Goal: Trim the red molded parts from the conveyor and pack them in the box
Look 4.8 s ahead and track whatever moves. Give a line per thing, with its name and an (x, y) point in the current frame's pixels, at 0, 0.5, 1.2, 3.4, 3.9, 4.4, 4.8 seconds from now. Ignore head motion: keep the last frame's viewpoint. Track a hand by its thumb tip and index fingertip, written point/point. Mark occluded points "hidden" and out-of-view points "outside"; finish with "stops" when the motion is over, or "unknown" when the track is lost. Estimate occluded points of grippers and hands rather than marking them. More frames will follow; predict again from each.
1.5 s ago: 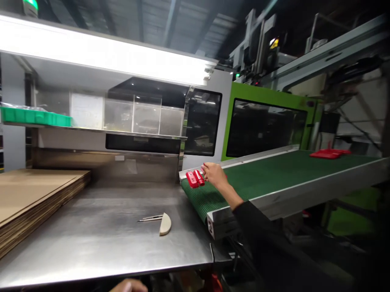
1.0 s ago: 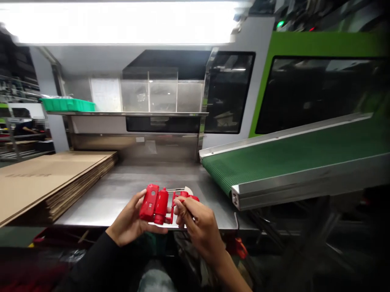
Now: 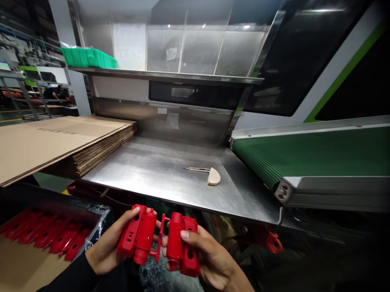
red molded plastic housing: (137, 234) (136, 233) (137, 231) hidden (165, 229) (181, 260) (183, 291)
red molded plastic housing: (182, 243) (184, 232) (186, 181) stops
slim metal trimming knife: (197, 170) (197, 170) (197, 170) (197, 170) (204, 145) (202, 195) outside
right hand: (180, 230)/(168, 224) (183, 238)/(173, 222) (195, 187)/(195, 179) (221, 169)/(219, 164) (206, 149)/(206, 145) unknown

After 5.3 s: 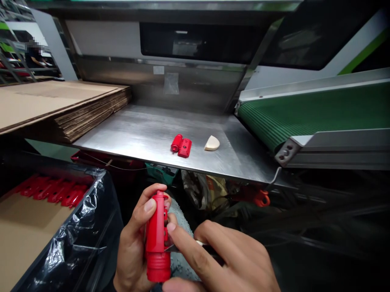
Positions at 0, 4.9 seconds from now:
red molded plastic housing: (158, 236) (147, 138)
left hand: (154, 200)/(161, 188) (192, 139)/(187, 139)

